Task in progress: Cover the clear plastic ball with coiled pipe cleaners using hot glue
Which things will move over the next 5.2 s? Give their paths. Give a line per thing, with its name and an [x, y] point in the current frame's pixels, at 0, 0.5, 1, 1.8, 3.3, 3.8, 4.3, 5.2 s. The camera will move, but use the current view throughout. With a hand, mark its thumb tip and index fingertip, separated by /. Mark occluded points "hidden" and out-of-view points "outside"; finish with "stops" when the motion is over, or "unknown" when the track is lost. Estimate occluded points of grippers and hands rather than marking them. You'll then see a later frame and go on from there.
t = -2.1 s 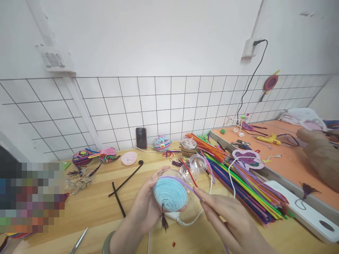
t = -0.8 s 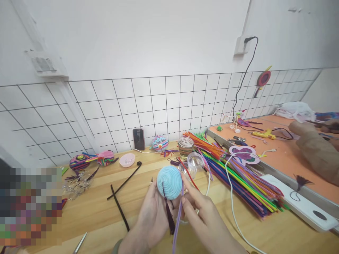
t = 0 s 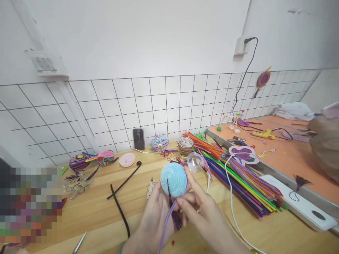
clear plastic ball with blue coil and tassel: [174, 180] [179, 179] [182, 179] [187, 180] [143, 194] [160, 197] [160, 185] [150, 170]
light purple pipe cleaner: [171, 211] [171, 208] [173, 204] [177, 209] [138, 178] [157, 202] [158, 187] [132, 206]
left hand: [168, 179]/[180, 185] [169, 178]/[188, 185] [171, 181]/[192, 189] [176, 183]/[183, 186] unknown
right hand: [177, 198]/[185, 168] [179, 195]/[189, 166] [179, 193]/[190, 165] [187, 196]/[194, 165] [156, 191]/[149, 180] unknown

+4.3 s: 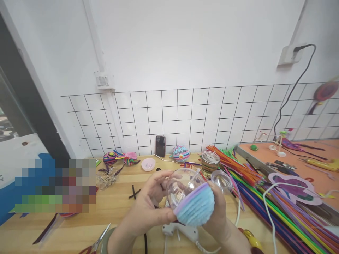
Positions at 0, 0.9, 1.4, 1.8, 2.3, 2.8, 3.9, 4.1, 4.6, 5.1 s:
clear plastic ball with blue coil and tassel: [190, 197] [178, 179] [176, 175] [177, 176] [178, 176] [178, 176] [160, 166] [161, 166] [154, 164] [154, 167]
light purple pipe cleaner: [188, 198] [159, 210] [159, 192] [159, 187] [160, 187] [160, 188] [140, 150] [145, 148] [141, 143] [150, 146]
white hot glue gun: [176, 229] [176, 229] [176, 229] [176, 229] [176, 229] [176, 229] [176, 229] [176, 229] [163, 216] [194, 170]
left hand: [176, 216]/[171, 174] [170, 184]/[167, 164] [167, 172]/[177, 168] [169, 171]/[176, 170] [169, 173]/[173, 172] [170, 174]/[173, 171] [152, 170]/[151, 153] [152, 173]/[152, 154] [145, 167]/[148, 152] [152, 166]/[153, 154]

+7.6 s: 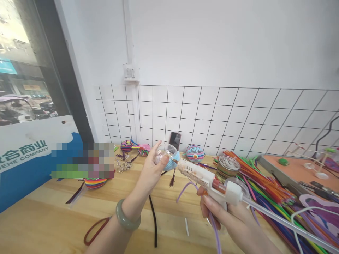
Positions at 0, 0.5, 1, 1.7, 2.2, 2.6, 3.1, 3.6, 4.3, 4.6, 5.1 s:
light purple pipe cleaner: [196, 187] [197, 187] [198, 186] [198, 187] [199, 187] [199, 187] [199, 187] [199, 187] [200, 187] [200, 187] [205, 185]
white hot glue gun: [210, 183] [211, 182] [213, 181] [212, 182] [213, 182] [212, 182] [212, 182] [211, 183] [214, 181] [214, 181] [218, 176]
right hand: [204, 194]/[204, 213] [204, 194]/[205, 212] [205, 194]/[207, 214] [204, 193]/[209, 216] [204, 194]/[209, 214] [204, 194]/[209, 216] [204, 194]/[210, 215] [204, 195]/[211, 217] [206, 192]/[211, 215] [205, 192]/[212, 215] [208, 187]/[207, 201]

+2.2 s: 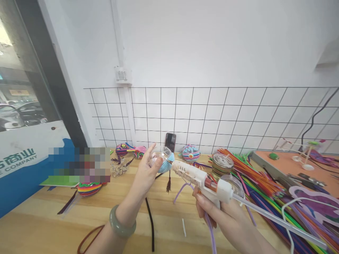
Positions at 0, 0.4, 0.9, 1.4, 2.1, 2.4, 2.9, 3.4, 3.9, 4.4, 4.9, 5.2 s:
clear plastic ball with blue coil and tassel: [163, 159] [162, 160] [163, 160] [163, 160] [162, 160] [162, 160] [158, 158] [138, 151] [155, 156] [178, 170] [184, 177] [185, 181]
light purple pipe cleaner: [192, 188] [192, 187] [191, 187] [192, 188] [192, 187] [192, 187] [197, 185] [190, 182] [188, 190] [199, 191] [200, 185] [195, 188]
white hot glue gun: [203, 182] [202, 182] [202, 183] [202, 183] [204, 181] [204, 181] [209, 176] [167, 207] [169, 228] [176, 231] stops
left hand: [162, 154]/[155, 144] [161, 154]/[155, 144] [161, 154]/[156, 144] [161, 154]/[156, 144] [161, 155]/[155, 144] [160, 155]/[156, 144] [156, 151]/[151, 143] [139, 145]/[127, 139] [153, 150]/[146, 143] [177, 163]/[170, 157] [185, 168]/[179, 162] [185, 169]/[181, 162]
right hand: [196, 194]/[202, 214] [196, 195]/[202, 216] [196, 195]/[203, 215] [196, 196]/[204, 217] [197, 193]/[203, 214] [197, 192]/[204, 215] [200, 187]/[200, 201] [182, 214]/[174, 209] [196, 234]/[178, 224] [208, 190]/[198, 181] [212, 192]/[204, 189] [208, 194]/[198, 191]

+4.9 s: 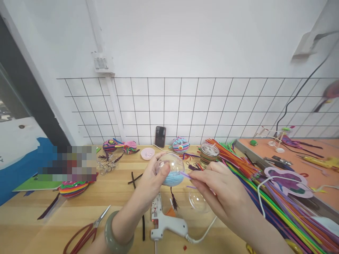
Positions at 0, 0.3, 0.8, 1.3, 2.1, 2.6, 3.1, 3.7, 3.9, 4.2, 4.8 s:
clear plastic ball with blue coil and tassel: [171, 169] [172, 172] [172, 174] [175, 174] stops
left hand: [171, 161]/[167, 154] [171, 161]/[169, 154] [171, 161]/[170, 154] [174, 170]/[171, 154] [177, 172]/[172, 154] [177, 171]/[170, 154] [177, 171]/[172, 156] [178, 171]/[173, 157] stops

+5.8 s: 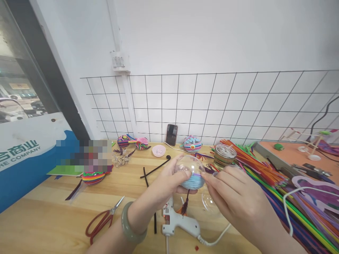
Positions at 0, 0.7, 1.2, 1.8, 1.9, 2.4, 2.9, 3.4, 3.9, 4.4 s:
clear plastic ball with blue coil and tassel: [190, 173] [190, 173] [190, 173] [190, 173] [190, 172] [189, 173] [190, 174] [190, 173] [187, 171] [183, 167]
light purple pipe cleaner: [198, 174] [198, 175] [197, 174] [197, 174] [197, 175] [195, 176] [196, 174] [196, 174] [201, 176] [209, 170]
left hand: [194, 170]/[193, 157] [194, 171]/[192, 157] [188, 166]/[186, 153] [188, 166]/[183, 153] [190, 168]/[186, 154] [201, 180]/[185, 155] [200, 175]/[184, 153] [201, 172]/[181, 153] [192, 169]/[185, 155] [183, 161]/[183, 152]
right hand: [209, 182]/[202, 180] [209, 182]/[202, 180] [210, 183]/[202, 180] [208, 183]/[203, 183] [209, 182]/[203, 184] [207, 182]/[200, 180] [208, 182]/[201, 180] [207, 181]/[199, 178] [209, 182]/[203, 175] [226, 185]/[221, 178]

